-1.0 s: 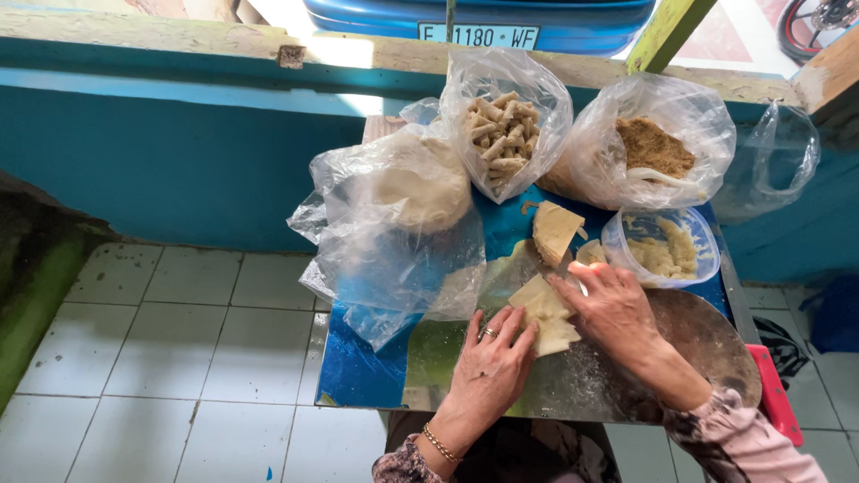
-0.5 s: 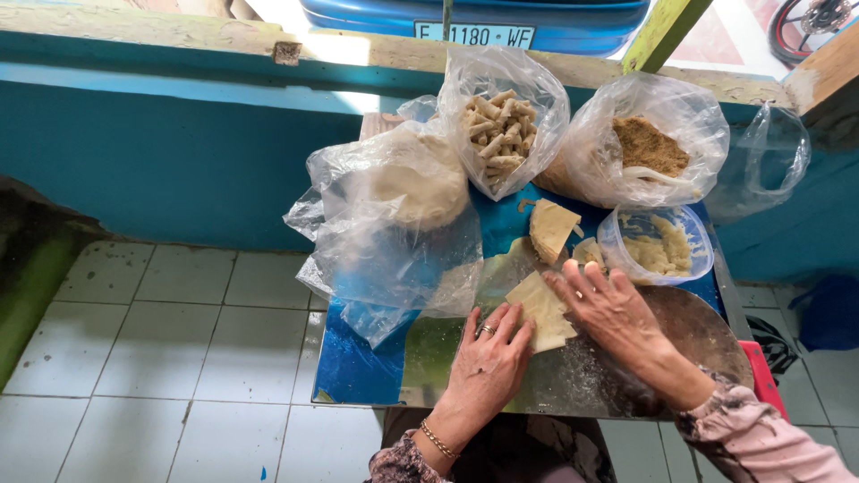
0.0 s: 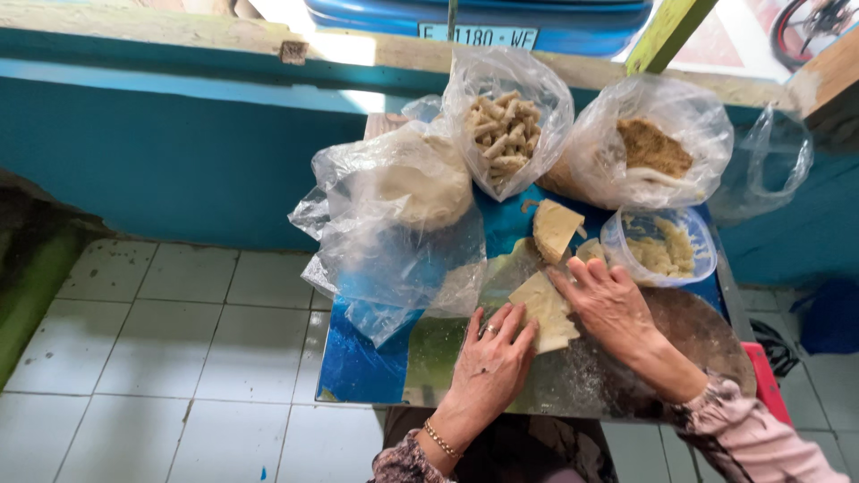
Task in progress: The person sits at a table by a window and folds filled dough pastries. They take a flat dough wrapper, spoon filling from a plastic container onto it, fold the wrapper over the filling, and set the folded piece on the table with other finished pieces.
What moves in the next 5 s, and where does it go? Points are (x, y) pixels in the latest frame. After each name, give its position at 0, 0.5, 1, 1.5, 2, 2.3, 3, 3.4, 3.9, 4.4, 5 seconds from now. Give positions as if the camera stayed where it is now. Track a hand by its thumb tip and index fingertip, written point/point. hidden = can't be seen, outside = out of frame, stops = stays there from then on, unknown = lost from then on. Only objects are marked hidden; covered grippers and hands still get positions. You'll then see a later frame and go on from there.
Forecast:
white plastic spoon: (654, 176) (654, 176) (654, 176) (654, 176) (654, 176) (654, 176) (647, 164) (646, 151) (640, 186) (564, 328) (579, 314)
left hand: (530, 347)/(532, 319) (530, 349)/(531, 325) (531, 349)/(532, 323) (529, 350)/(522, 322) (530, 350)/(523, 320) (530, 351)/(522, 321) (535, 354)/(524, 322) (535, 356)/(526, 328) (520, 341)/(520, 322) (528, 346)/(537, 332) (506, 333)/(505, 328)
right hand: (574, 307)/(550, 267) (583, 318)/(553, 285) (619, 321)/(602, 295) (583, 332)/(555, 303) (656, 286)/(649, 262) (642, 300)/(659, 268) (653, 152)/(656, 162) (654, 135)/(651, 142) (668, 190)/(661, 195) (581, 335)/(585, 328) (604, 321)/(605, 312)

